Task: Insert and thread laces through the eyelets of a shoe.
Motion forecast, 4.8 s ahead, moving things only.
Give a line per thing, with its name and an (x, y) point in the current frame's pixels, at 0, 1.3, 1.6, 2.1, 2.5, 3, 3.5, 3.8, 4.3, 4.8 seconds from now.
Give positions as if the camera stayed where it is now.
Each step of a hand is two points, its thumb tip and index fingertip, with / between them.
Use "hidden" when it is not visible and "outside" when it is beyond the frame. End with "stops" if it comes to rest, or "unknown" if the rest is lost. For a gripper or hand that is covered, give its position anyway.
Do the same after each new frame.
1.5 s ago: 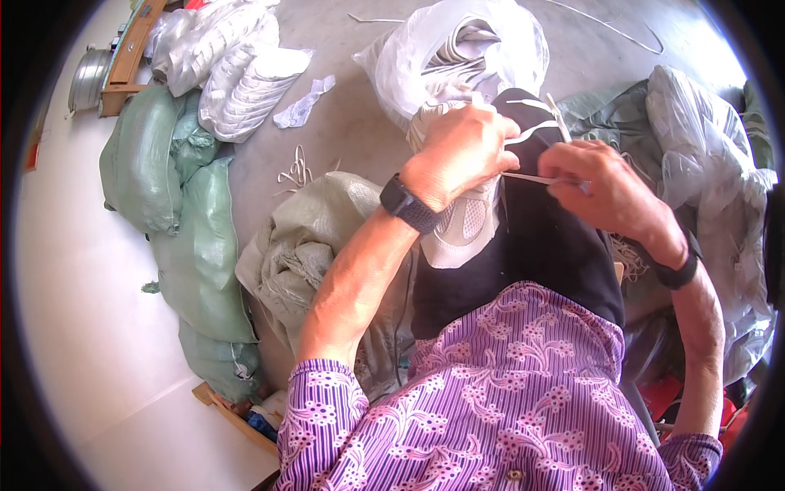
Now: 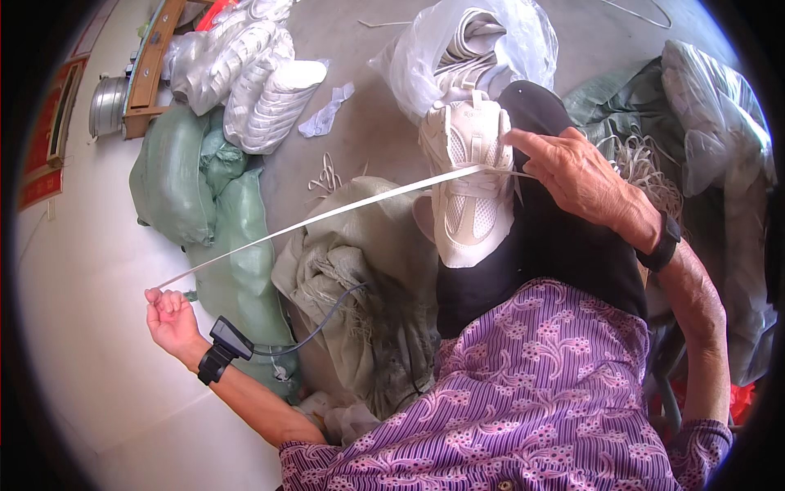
beige mesh sneaker upper: (471, 182) (470, 183) (465, 185) (465, 185) (466, 185) (463, 189) (459, 190) (464, 187) (462, 187) (478, 204)
flat white shoelace: (429, 182) (470, 181) (462, 182) (471, 181) (484, 173) (479, 178) (477, 179) (481, 177) (490, 168) (520, 110)
left hand: (146, 299)/(148, 293) (331, 186)/(335, 183) (416, 158)/(420, 155) (440, 164)/(441, 160) (457, 155)/(451, 156) (448, 158)/(455, 165) (448, 156)/(458, 165) (450, 156)/(459, 165) (414, 150)/(419, 151) (497, 147)/(502, 161)
right hand: (532, 165)/(520, 148) (533, 159)/(540, 161) (519, 164)/(526, 166) (521, 164)/(526, 164) (521, 165)/(528, 164) (474, 154)/(461, 152) (474, 152)/(471, 150) (476, 144)/(475, 144) (566, 81)/(558, 64) (519, 165)/(524, 167)

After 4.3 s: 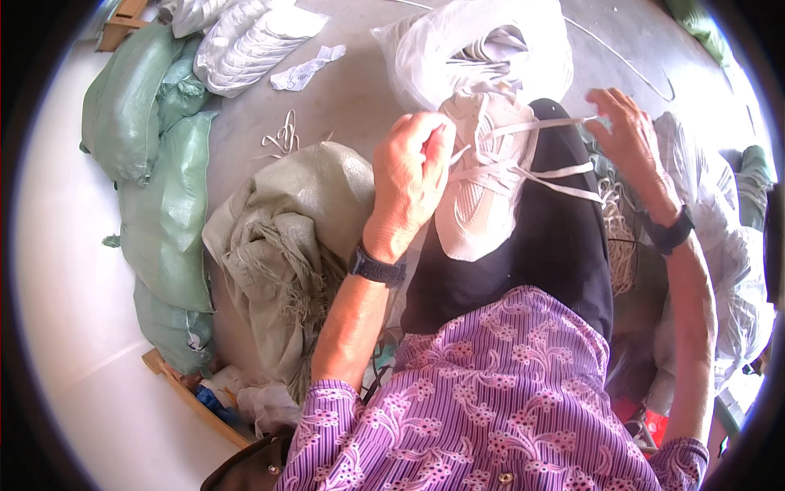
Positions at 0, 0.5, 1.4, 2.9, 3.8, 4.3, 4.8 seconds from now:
beige mesh sneaker upper: (482, 178) (489, 200) (487, 212) (496, 174) stops
flat white shoelace: (505, 168) (550, 125) (550, 119) (527, 171) (532, 150) (527, 170) (553, 146)
left hand: (446, 124)/(447, 127) (519, 150)/(517, 165) (502, 146)/(498, 145) (530, 67)/(527, 73) (526, 47)/(526, 50) (493, 194)/(434, 129) (489, 196)/(444, 135)
right hand: (593, 117)/(593, 100) (531, 174)/(534, 178) (519, 174)/(525, 153) (542, 52)/(521, 63) (534, 23)/(506, 34) (618, 60)/(582, 27) outside

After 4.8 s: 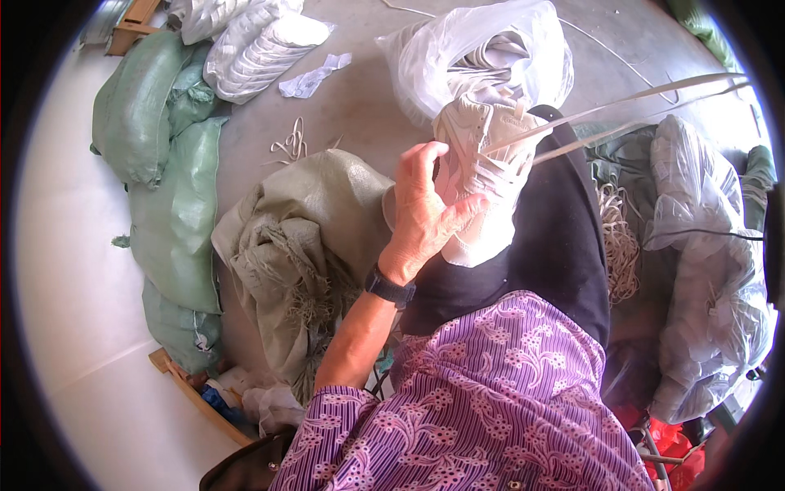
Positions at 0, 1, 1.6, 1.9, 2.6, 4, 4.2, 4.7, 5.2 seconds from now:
beige mesh sneaker upper: (486, 182) (483, 183) (481, 188) (481, 191) (481, 195) (482, 189) (482, 190) (480, 188) (478, 200)
flat white shoelace: (540, 153) (494, 175) (508, 176) (505, 179) (515, 173) (522, 157) (512, 158) (500, 158) (538, 175)
left hand: (484, 203)/(440, 143) (472, 158)/(472, 149) (512, 127)/(502, 98) (516, 141)/(507, 108) (505, 139)/(506, 114) (485, 99)/(484, 95) (482, 109)/(478, 100) (477, 112)/(476, 99) (533, 154)/(532, 141)
right hand: (308, 16)/(309, 5) (534, 127)/(530, 115) (552, 118)/(538, 104) (549, 132)/(526, 121) (546, 137)/(533, 123) (590, 162)/(589, 147) (536, 168)/(539, 152) (522, 160)/(521, 147) (564, 187)/(567, 179)

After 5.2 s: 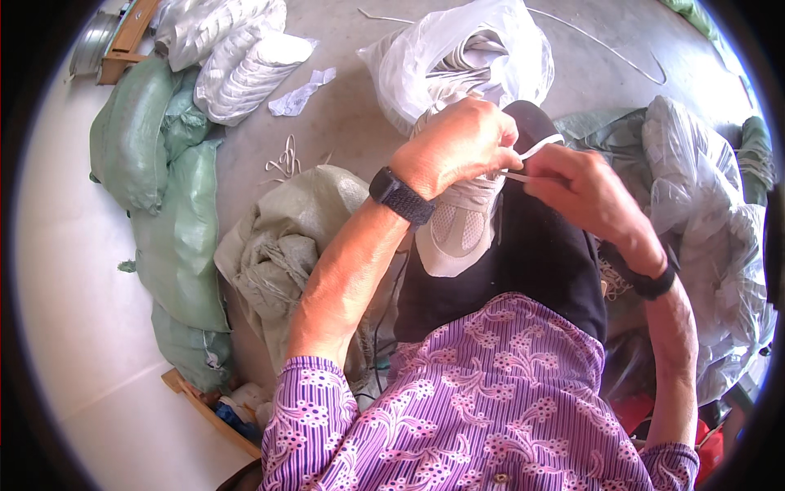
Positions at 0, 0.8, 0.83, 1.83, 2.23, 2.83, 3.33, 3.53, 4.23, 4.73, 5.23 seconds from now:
flat white shoelace: (515, 176) (462, 166) (459, 167) (446, 181) (451, 179) (462, 181) (478, 185) (467, 178) (468, 173) (502, 138) (506, 195)
left hand: (509, 155)/(508, 141) (248, 143)/(261, 136) (231, 154)/(243, 146) (177, 244)/(180, 234) (346, 158)/(360, 151) (429, 165)/(424, 182) (448, 152)/(435, 167) (437, 150)/(435, 173) (342, 129)/(362, 132) (490, 162)/(492, 167) (489, 173)/(481, 168)
right hand: (540, 185)/(544, 177) (705, 273)/(706, 271) (704, 276)/(704, 274) (513, 175)/(517, 168) (510, 171)/(510, 157) (509, 173)/(506, 160) (507, 175)/(505, 163) (487, 151)/(478, 138) (593, 112)/(591, 113) (510, 175)/(513, 173) (508, 179)/(503, 143)

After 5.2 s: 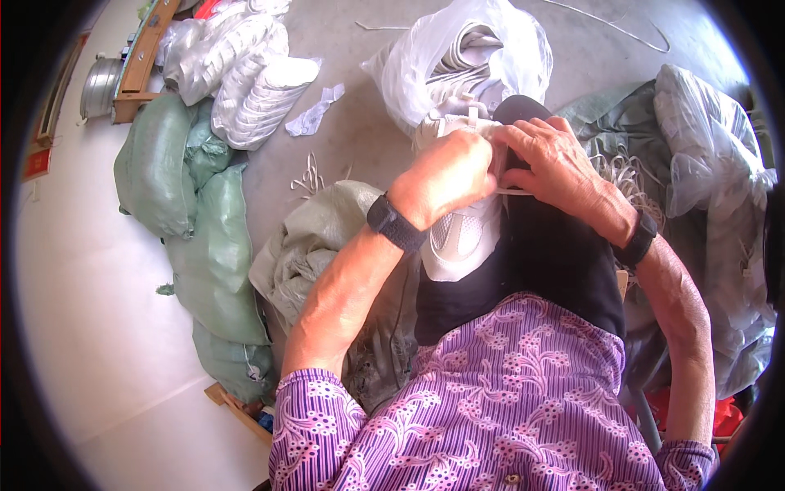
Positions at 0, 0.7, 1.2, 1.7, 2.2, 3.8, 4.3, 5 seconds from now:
beige mesh sneaker upper: (464, 218) (464, 201) (466, 203) (460, 190) (460, 190) (469, 189) (463, 193) (461, 192)
flat white shoelace: (512, 191) (499, 179) (507, 175) (495, 180) (487, 172) (520, 126) (481, 159) (478, 161)
left hand: (490, 171)/(484, 168) (473, 130)/(476, 119) (483, 128)/(480, 122) (445, 81)/(445, 77) (457, 73)/(461, 71) (449, 175)/(437, 161) (453, 162)/(455, 151) (452, 162)/(456, 150)
right hand: (511, 176)/(501, 139) (489, 107)/(490, 110) (532, 34)/(510, 64) (509, 73)/(494, 91) (469, 52)/(448, 58) outside (502, 174)/(497, 161) (508, 166)/(497, 145)

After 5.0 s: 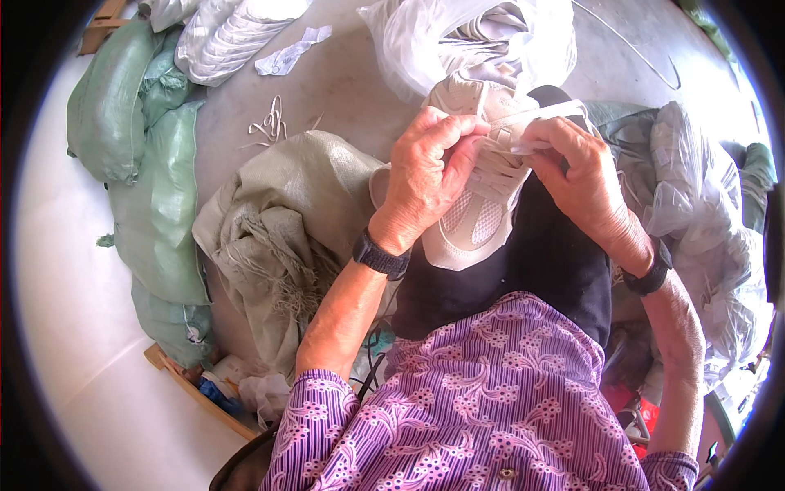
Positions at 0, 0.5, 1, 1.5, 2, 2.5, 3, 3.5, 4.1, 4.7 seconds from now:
beige mesh sneaker upper: (482, 174) (485, 177) (487, 186) (483, 179) (474, 209) (474, 218) (486, 182) (479, 178) stops
flat white shoelace: (507, 145) (512, 151) (520, 151) (515, 159) (536, 146) (540, 172) (538, 124) (532, 133) (460, 127) (424, 135)
left hand: (474, 138)/(485, 126) (479, 138)/(486, 127) (496, 130)/(502, 117) (494, 128)/(499, 133) (525, 152)/(530, 149) (534, 165)/(526, 165) (523, 118)/(520, 113) (509, 98)/(501, 92) (304, 79)/(317, 63) (120, 200)/(122, 215)
right hand: (538, 158)/(534, 134) (551, 169)/(547, 147) (551, 157)/(549, 146) (550, 169)/(549, 157) (546, 172)/(545, 160) (554, 127)/(547, 115) (593, 103)/(591, 97) (572, 150)/(570, 141) (571, 147)/(568, 141) (695, 149)/(689, 136)

